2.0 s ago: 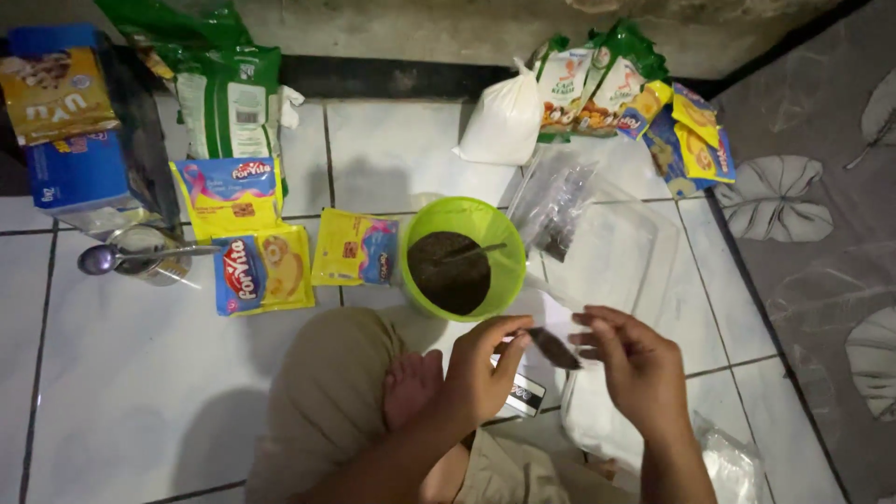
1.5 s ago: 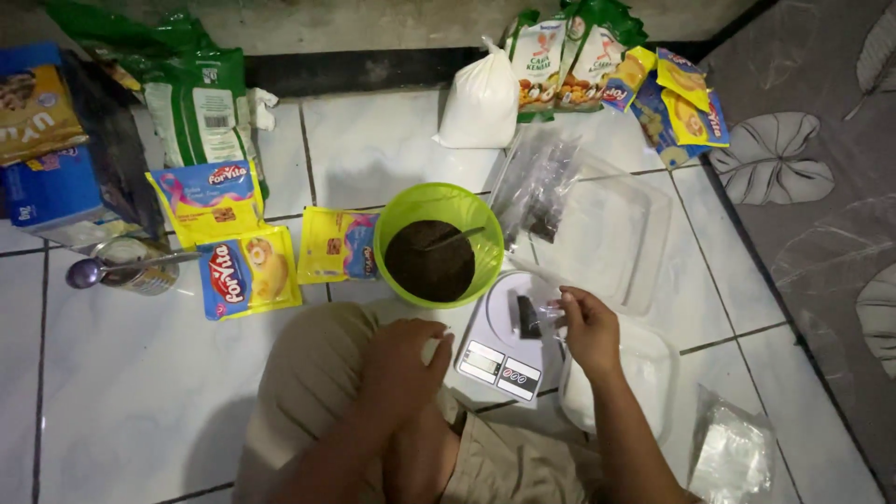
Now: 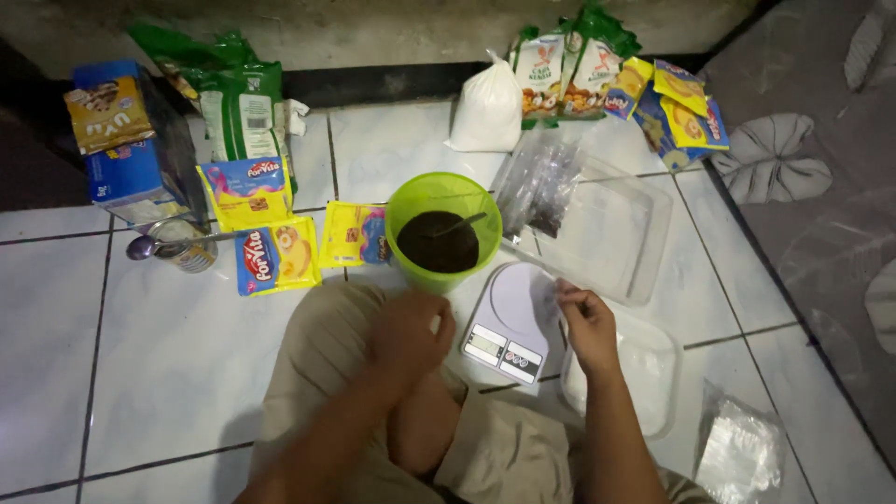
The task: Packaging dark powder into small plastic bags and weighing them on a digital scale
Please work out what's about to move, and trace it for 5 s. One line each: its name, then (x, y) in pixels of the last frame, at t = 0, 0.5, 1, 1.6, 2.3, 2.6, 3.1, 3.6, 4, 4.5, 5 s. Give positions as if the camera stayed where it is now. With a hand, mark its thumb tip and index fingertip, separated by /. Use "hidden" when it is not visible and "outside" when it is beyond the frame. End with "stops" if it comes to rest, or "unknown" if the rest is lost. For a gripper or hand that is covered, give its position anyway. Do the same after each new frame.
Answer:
small clear plastic bag of dark powder: (559, 301) (506, 265) (465, 244) (464, 244) (481, 266) (548, 303) (531, 299) stops
left hand: (450, 310)/(449, 309) (503, 292)/(508, 284) (482, 272)/(490, 269) (485, 274)/(489, 277) (475, 278)/(483, 261) (476, 310)/(475, 280) (454, 305)/(452, 301) (446, 302)/(446, 298) stops
right hand: (566, 301)/(562, 302) (528, 240)/(524, 235) (463, 206)/(448, 222) (474, 213)/(462, 217) (518, 263)/(516, 240) (574, 288)/(571, 293) (563, 310)/(560, 308) (573, 310)/(573, 316) stops

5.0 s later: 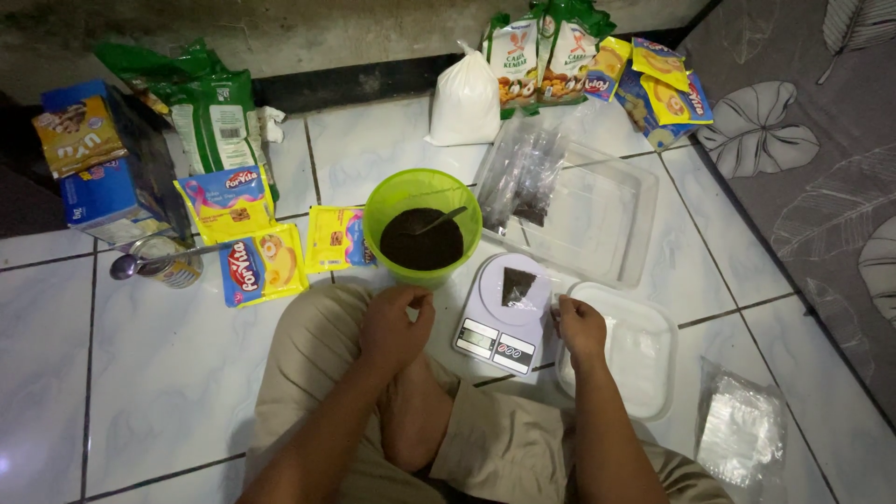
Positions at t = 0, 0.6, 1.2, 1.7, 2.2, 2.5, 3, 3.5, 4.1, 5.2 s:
small clear plastic bag of dark powder: (521, 288) (521, 289) (521, 289) (554, 282) (534, 212) stops
left hand: (428, 298)/(429, 294) (428, 298)/(429, 295) (428, 299)/(429, 295) (434, 294)/(436, 293) (442, 287)/(440, 298) (443, 285)/(445, 293) (445, 286)/(446, 289) (442, 292)/(444, 291) (436, 302)/(437, 302) (421, 317)/(424, 321)
right hand: (560, 297)/(562, 303) (558, 298)/(560, 304) (553, 307)/(554, 305) (575, 270)/(572, 270) (556, 197)/(554, 204) (553, 194)/(549, 196) (546, 229)/(558, 228) (538, 229)/(542, 229) (626, 359)/(637, 353) (629, 354)/(626, 354)

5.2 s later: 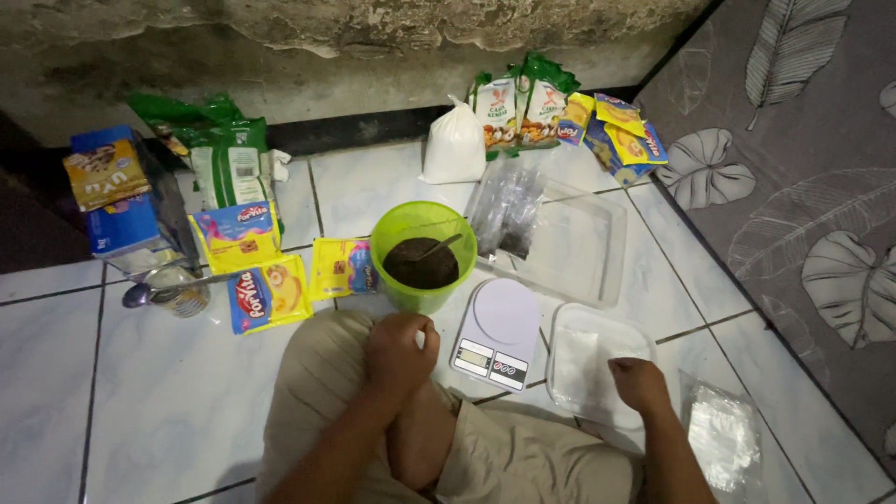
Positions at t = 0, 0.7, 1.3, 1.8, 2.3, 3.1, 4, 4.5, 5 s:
left hand: (428, 327)/(431, 330) (503, 371)/(493, 364) (502, 354)/(490, 348) (502, 354)/(489, 348) (510, 372)/(498, 347) (516, 377)/(520, 372) (510, 367)/(507, 367) (505, 356)/(500, 353) (505, 351)/(499, 345)
right hand: (614, 365)/(612, 366) (538, 361)/(544, 349) (525, 364)/(539, 344) (525, 365)/(533, 349) (531, 371)/(526, 375) (521, 371)/(511, 376) (535, 356)/(526, 380) (579, 348)/(544, 346) (547, 352)/(539, 340)

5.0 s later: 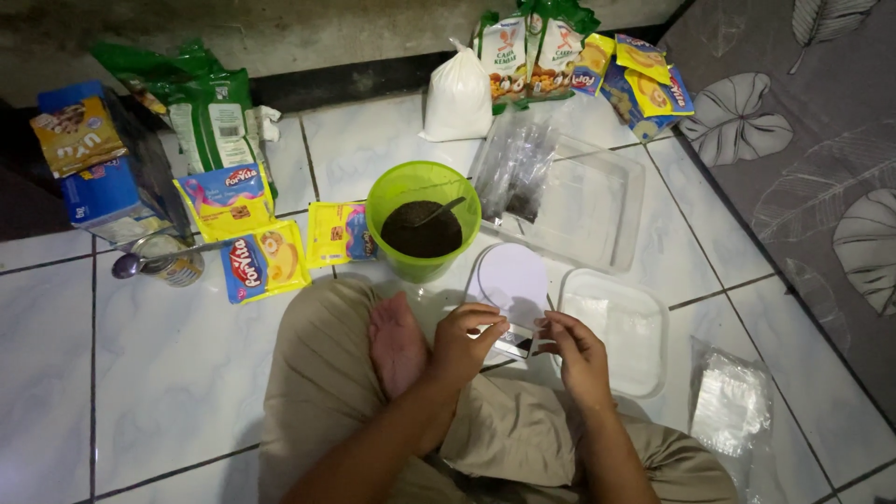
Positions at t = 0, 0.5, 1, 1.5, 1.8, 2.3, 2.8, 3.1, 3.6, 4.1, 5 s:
small clear plastic bag: (521, 322) (434, 244) (360, 212) (360, 206) (356, 204) (357, 205) (379, 202) (391, 201) (400, 193) (381, 190) (381, 197)
metal spoon: (438, 213) (438, 213) (439, 205) (434, 217) (432, 223) (428, 233) (451, 215) (471, 193) (442, 202) (479, 163) (466, 188)
left hand: (510, 324)/(505, 318) (430, 270)/(437, 271) (346, 222)/(340, 215) (353, 216)/(347, 210) (353, 213)/(345, 208) (349, 211)/(344, 205) (360, 205)/(358, 201) (380, 202)/(377, 202) (396, 190)/(395, 189) (365, 190)/(365, 186) (364, 204)/(367, 200)
right hand: (555, 324)/(547, 312) (548, 321)/(540, 316) (444, 221)/(436, 214) (454, 218)/(457, 225) (436, 233)/(445, 235) (421, 225)/(430, 236) (447, 203)/(455, 217) (471, 184)/(476, 196) (444, 186)/(456, 192) (481, 160)/(496, 170) (421, 222)/(430, 230)

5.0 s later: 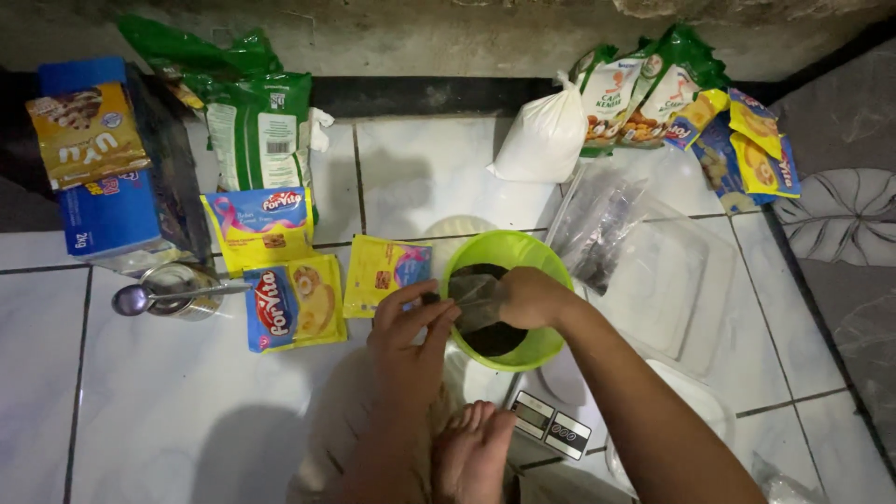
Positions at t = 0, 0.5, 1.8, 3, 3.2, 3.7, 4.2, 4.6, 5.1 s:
small clear plastic bag: (472, 300) (476, 303) (473, 290) (476, 300) (480, 300) (485, 297) (477, 289) (471, 294) (501, 300)
metal spoon: (567, 289) (550, 295) (603, 266) (537, 300) (566, 293) (551, 292) (541, 281) (552, 283) hidden
left hand: (450, 305)/(453, 299) (456, 308)/(456, 303) (456, 298)/(455, 297) (455, 302)/(455, 302) (461, 304)/(461, 300) (473, 298)/(469, 295) (466, 287)/(463, 286) (438, 290)/(441, 284) (488, 308)/(484, 295)
right hand: (496, 307)/(499, 309) (556, 296)/(560, 303) (627, 278)/(626, 287) (544, 298)/(547, 305) (574, 295)/(575, 299) (561, 291)/(567, 298) (571, 300)/(572, 309) (575, 300)/(569, 302) (512, 340)/(512, 262)

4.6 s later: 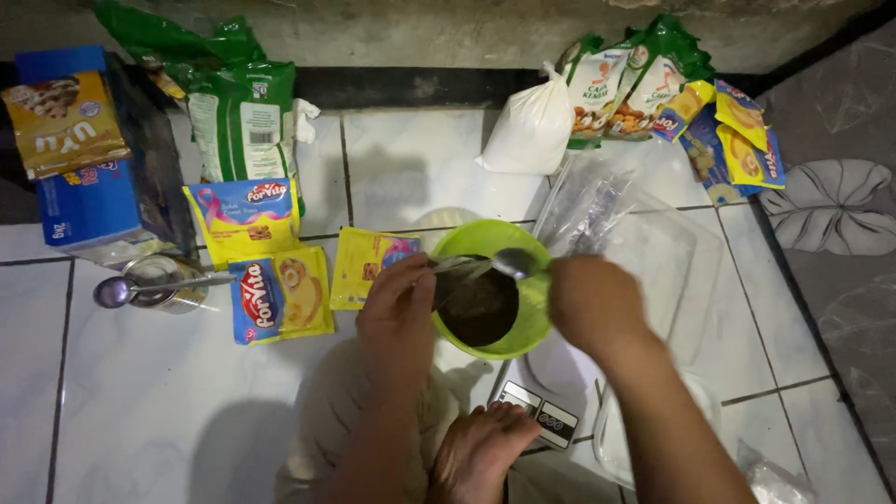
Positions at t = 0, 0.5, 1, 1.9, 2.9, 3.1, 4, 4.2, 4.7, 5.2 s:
small clear plastic bag: (458, 281) (488, 287) (522, 299) (517, 315) (519, 316) (520, 315) (521, 314) (523, 316) (535, 328) (563, 353)
metal spoon: (539, 270) hidden hidden (461, 294) stops
left hand: (425, 277)/(428, 272) (474, 295)/(470, 281) (490, 314)/(492, 291) (497, 330)/(495, 312) (495, 333)/(498, 319) (494, 331)/(498, 318) (492, 336)/(498, 315) (493, 336)/(498, 314) (512, 339)/(515, 322) (508, 341)/(509, 321)
right hand: (562, 287)/(558, 290) (498, 326)/(499, 249) (555, 272)/(527, 273) (529, 287)/(507, 288) (527, 292)/(506, 294) (525, 290)/(504, 294) (551, 294)/(524, 291) (565, 303)/(535, 293) (598, 339)/(577, 301) (626, 339)/(594, 334)

